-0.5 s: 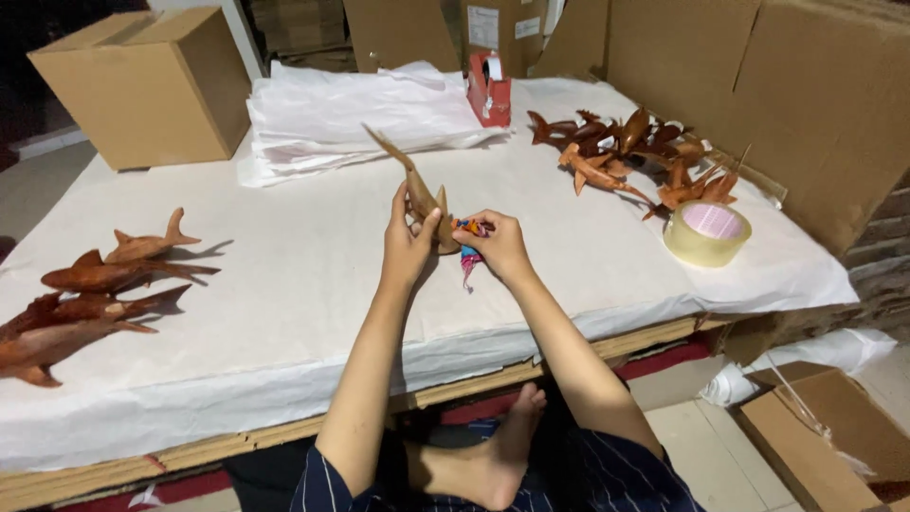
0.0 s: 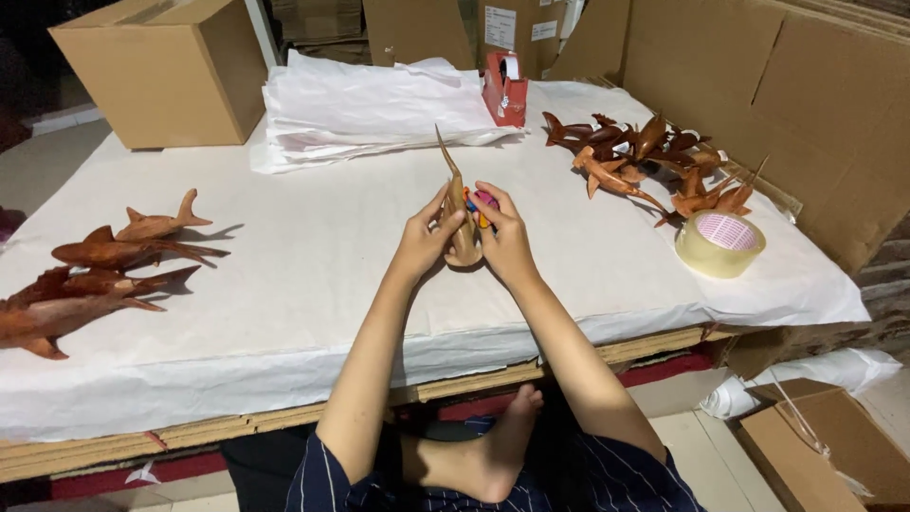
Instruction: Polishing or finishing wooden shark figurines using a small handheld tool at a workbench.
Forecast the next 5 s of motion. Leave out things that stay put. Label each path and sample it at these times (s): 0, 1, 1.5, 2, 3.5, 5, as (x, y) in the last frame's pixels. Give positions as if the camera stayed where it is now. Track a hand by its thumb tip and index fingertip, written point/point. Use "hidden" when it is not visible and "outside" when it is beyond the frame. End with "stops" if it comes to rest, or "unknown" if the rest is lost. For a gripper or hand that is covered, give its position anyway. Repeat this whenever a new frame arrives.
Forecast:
light brown wooden shark figurine: (459, 219) (452, 227) (448, 226) stops
small multicolored cloth: (482, 209) (462, 257) (454, 252) (459, 240) (474, 220) (466, 203)
left hand: (464, 212)/(449, 183) (443, 198)/(458, 215) (439, 199)/(451, 194) (437, 193)/(444, 189) (439, 192)/(457, 203) (417, 181)/(457, 212)
right hand: (475, 214)/(468, 192) (450, 258)/(439, 247) (447, 257)/(434, 252) (456, 242)/(442, 240) (472, 217)/(462, 211) (469, 218)/(452, 216)

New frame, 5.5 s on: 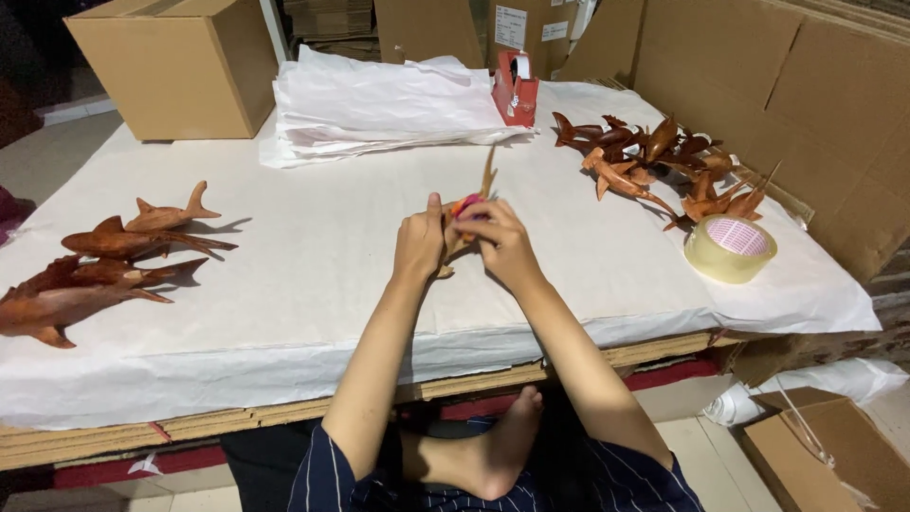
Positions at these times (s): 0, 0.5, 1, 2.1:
left hand: (433, 191)/(452, 241) (457, 199)/(461, 225) (452, 202)/(459, 230) (470, 214)/(458, 207)
right hand: (472, 227)/(455, 228) (480, 220)/(464, 212) (478, 217)/(465, 215) (484, 215)/(479, 208)

